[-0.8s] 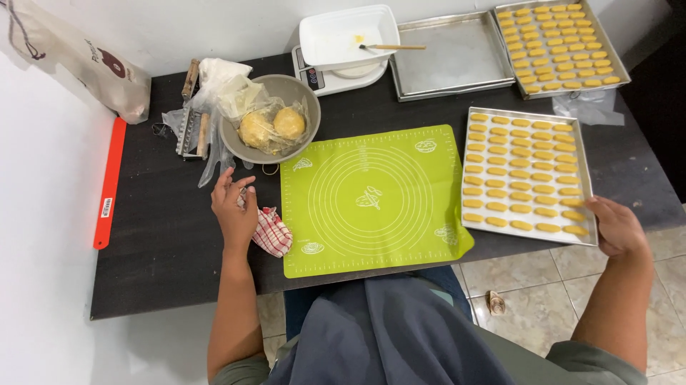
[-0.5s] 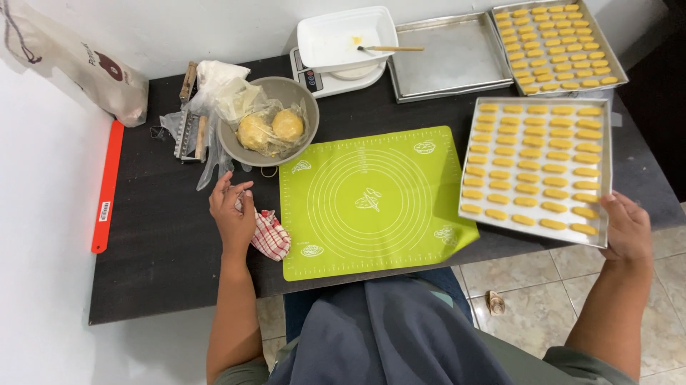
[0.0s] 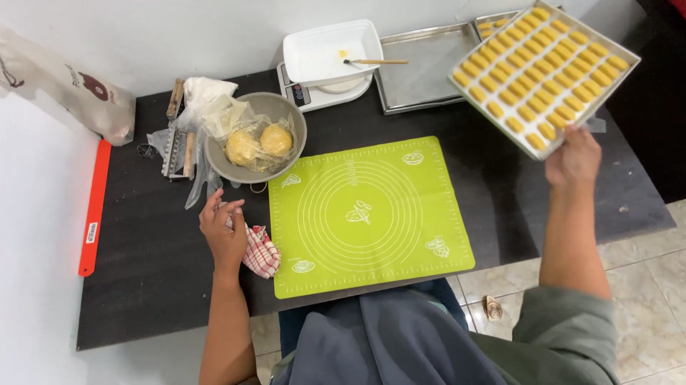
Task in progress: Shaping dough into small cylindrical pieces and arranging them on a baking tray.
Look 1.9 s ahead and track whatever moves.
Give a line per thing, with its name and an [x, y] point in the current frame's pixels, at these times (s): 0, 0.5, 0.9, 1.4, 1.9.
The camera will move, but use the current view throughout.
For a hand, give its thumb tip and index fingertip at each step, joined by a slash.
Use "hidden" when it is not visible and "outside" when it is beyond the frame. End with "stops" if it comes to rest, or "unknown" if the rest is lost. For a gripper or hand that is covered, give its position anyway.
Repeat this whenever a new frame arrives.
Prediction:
metal baking tray of yellow dough pieces: [543, 77] [552, 42] [546, 49] stops
right hand: [561, 123]/[561, 112] [540, 81]/[549, 70] [532, 85]/[545, 77] [533, 80]/[541, 80] [554, 94]/[562, 71]

